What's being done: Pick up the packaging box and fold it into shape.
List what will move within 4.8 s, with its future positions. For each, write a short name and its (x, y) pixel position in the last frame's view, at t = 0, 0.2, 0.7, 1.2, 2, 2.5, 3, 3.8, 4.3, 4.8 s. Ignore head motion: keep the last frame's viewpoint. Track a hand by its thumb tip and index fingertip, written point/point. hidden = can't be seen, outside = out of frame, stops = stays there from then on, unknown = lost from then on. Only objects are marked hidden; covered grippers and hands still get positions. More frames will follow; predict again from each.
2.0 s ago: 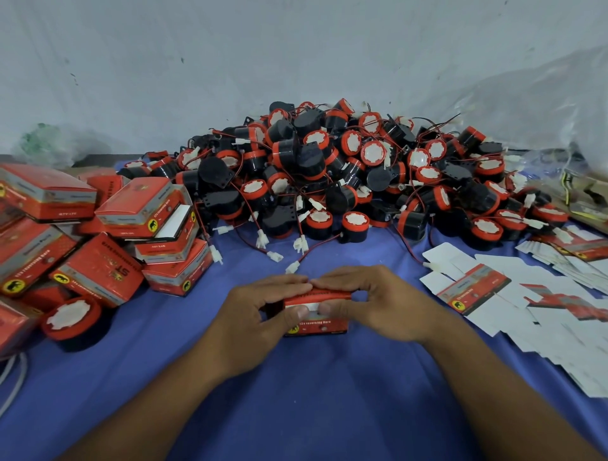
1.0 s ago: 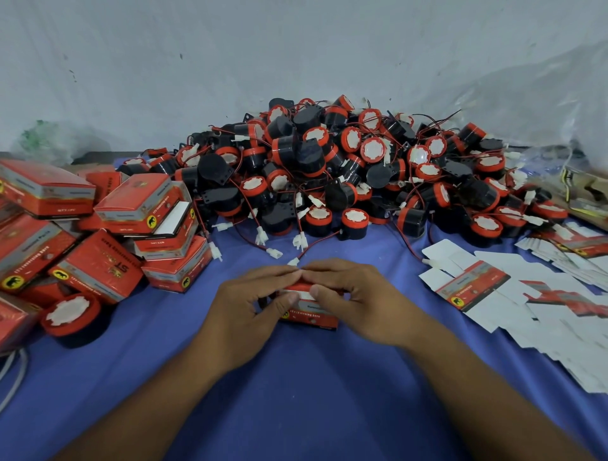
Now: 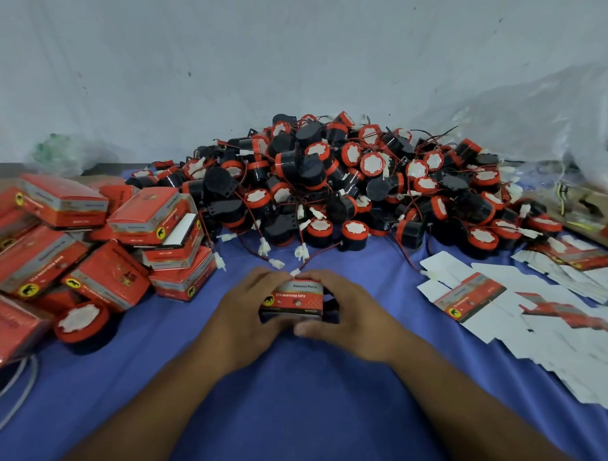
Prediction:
red packaging box: (294, 299) (297, 297) (66, 131) (68, 174) stops
red packaging box: (469, 297) (469, 297) (469, 297) (469, 297) (455, 312) (345, 243) (293, 284) (283, 285) (284, 269) (280, 298)
left hand: (297, 312)/(291, 273) (302, 315)/(295, 267) (171, 156)/(181, 164) (282, 301)/(290, 294) (283, 301)/(291, 300) (294, 281)/(292, 250) (295, 291)/(307, 260) (279, 315)/(300, 279) (291, 283)/(272, 250) (265, 261)/(285, 260)
right hand: (294, 321)/(294, 282) (299, 306)/(300, 279) (304, 298)/(304, 271) (413, 292)/(436, 270) (432, 288)/(469, 285) (362, 239)/(360, 254) (282, 298)/(298, 244) (312, 291)/(306, 242) (308, 261)/(293, 263) (300, 318)/(297, 255)

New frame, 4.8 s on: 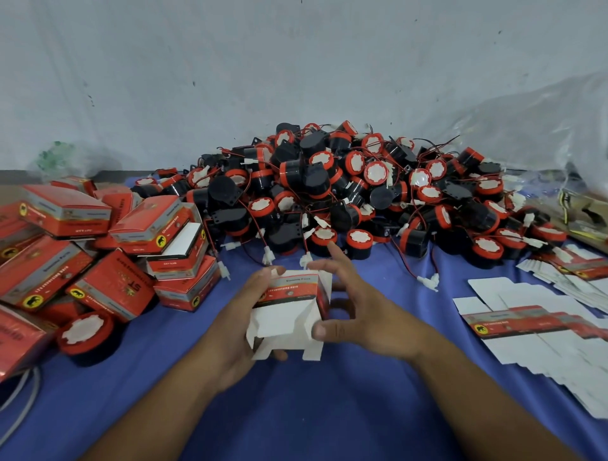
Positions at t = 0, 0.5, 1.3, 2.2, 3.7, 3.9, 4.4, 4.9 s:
red packaging box: (290, 312) (308, 301) (306, 299) (309, 275) (306, 291) (313, 292) (303, 293) (302, 292)
left hand: (271, 272)/(291, 270) (284, 290)/(287, 250) (295, 281)/(308, 273) (302, 295)/(284, 251) (320, 316)/(294, 261) (323, 319)/(296, 258) (293, 324)/(284, 281) (288, 308)/(283, 302)
right hand: (308, 331)/(304, 265) (316, 297)/(308, 277) (317, 292)/(305, 275) (319, 275)/(311, 253) (308, 285)/(312, 240) (318, 272)/(310, 247) (307, 322)/(310, 278) (299, 315)/(328, 295)

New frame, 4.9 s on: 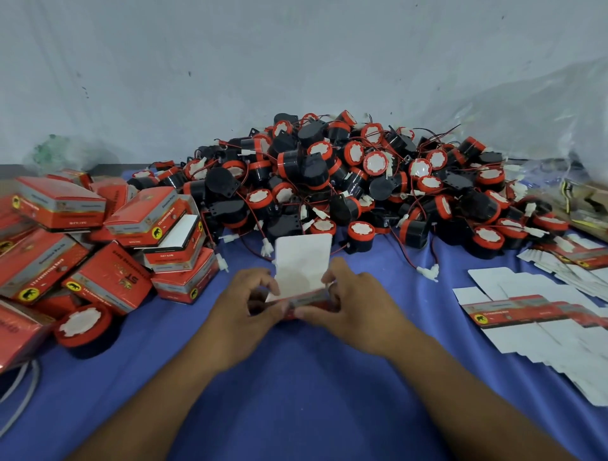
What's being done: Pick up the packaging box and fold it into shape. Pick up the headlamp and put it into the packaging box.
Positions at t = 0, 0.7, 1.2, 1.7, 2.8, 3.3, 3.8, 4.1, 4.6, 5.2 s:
red packaging box: (300, 283) (307, 288) (326, 300) (311, 307) (334, 325) (321, 320) (321, 319) (315, 305) (318, 301) (322, 299)
red and black headlamp: (384, 220) (389, 260) (396, 249) (323, 295) (329, 292) (321, 291) (324, 290) (312, 308) (307, 301) (310, 301)
left hand: (286, 300)/(281, 294) (296, 308)/(286, 276) (318, 325)/(307, 288) (335, 330)/(321, 284) (335, 339)/(327, 272) (314, 331)/(313, 267) (310, 328)/(312, 265) (309, 327)/(317, 281) (309, 317)/(310, 291) (314, 320)/(315, 287)
right hand: (297, 306)/(326, 286) (401, 223)/(372, 241) (420, 211)/(457, 179) (313, 273)/(326, 248) (343, 313)/(347, 276) (328, 318)/(316, 266) (333, 312)/(320, 276) (317, 322)/(299, 306) (351, 256)/(344, 223) (347, 266)/(353, 240)

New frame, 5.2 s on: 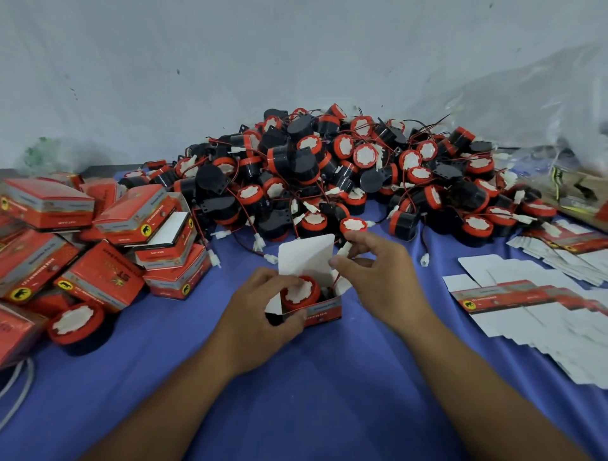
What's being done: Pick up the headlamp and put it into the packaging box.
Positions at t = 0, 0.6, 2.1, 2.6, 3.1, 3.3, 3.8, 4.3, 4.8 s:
red packaging box: (312, 290) (310, 292) (299, 277) (301, 274) (298, 273) (299, 278) (299, 292) (297, 296) (299, 298)
red and black headlamp: (300, 293) (299, 296) (293, 278) (295, 274) (290, 275) (294, 277) hidden hidden hidden
left hand: (304, 311)/(304, 278) (306, 311)/(302, 281) (291, 290)/(249, 238) (286, 289)/(277, 246) (280, 282)/(274, 251) (287, 283)/(296, 277) (288, 287)/(291, 265) (287, 291)/(292, 268) (283, 289)/(293, 270)
right hand: (336, 257)/(341, 232) (329, 270)/(325, 251) (313, 285)/(302, 256) (315, 274)/(334, 242) (311, 277)/(307, 270) (311, 281)/(314, 266) (317, 282)/(300, 269) (307, 293)/(296, 272) (310, 287)/(297, 271)

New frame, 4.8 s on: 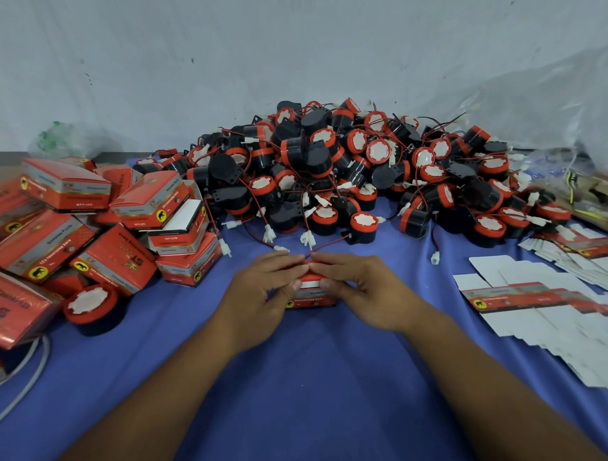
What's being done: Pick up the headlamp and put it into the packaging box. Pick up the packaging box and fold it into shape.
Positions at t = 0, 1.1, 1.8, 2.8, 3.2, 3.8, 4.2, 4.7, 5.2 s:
red packaging box: (310, 289) (312, 283) (298, 281) (307, 285) (315, 283) (308, 279) (256, 206) (120, 138) (133, 153)
red packaging box: (506, 297) (506, 297) (506, 297) (506, 297) (506, 297) (506, 297) (506, 297) (506, 297) (493, 299)
left hand: (294, 280)/(305, 262) (292, 292)/(299, 263) (318, 306)/(296, 248) (291, 282)/(295, 282) (296, 293)/(300, 284) (310, 296)/(304, 260) (249, 215)/(240, 209) (266, 257)/(275, 252) (278, 275)/(287, 272)
right hand: (322, 279)/(308, 262) (313, 296)/(307, 257) (303, 279)/(293, 248) (313, 276)/(297, 266) (312, 298)/(303, 257) (308, 293)/(310, 262) (311, 283)/(314, 245) (373, 259)/(388, 233) (459, 277)/(500, 270)

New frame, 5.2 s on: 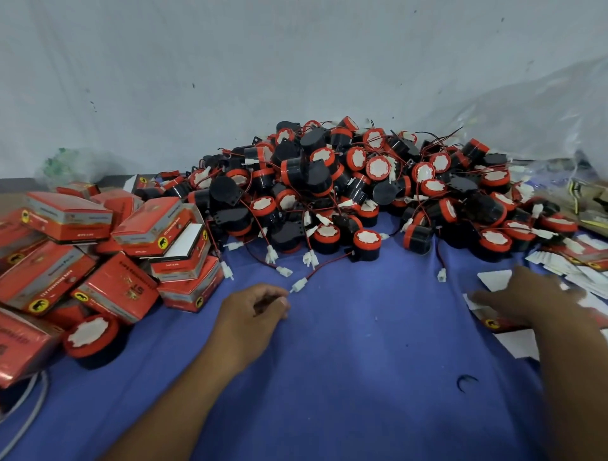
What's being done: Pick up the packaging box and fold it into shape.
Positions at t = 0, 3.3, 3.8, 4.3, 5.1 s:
red packaging box: (503, 318) hidden (313, 310) (314, 313) (327, 290)

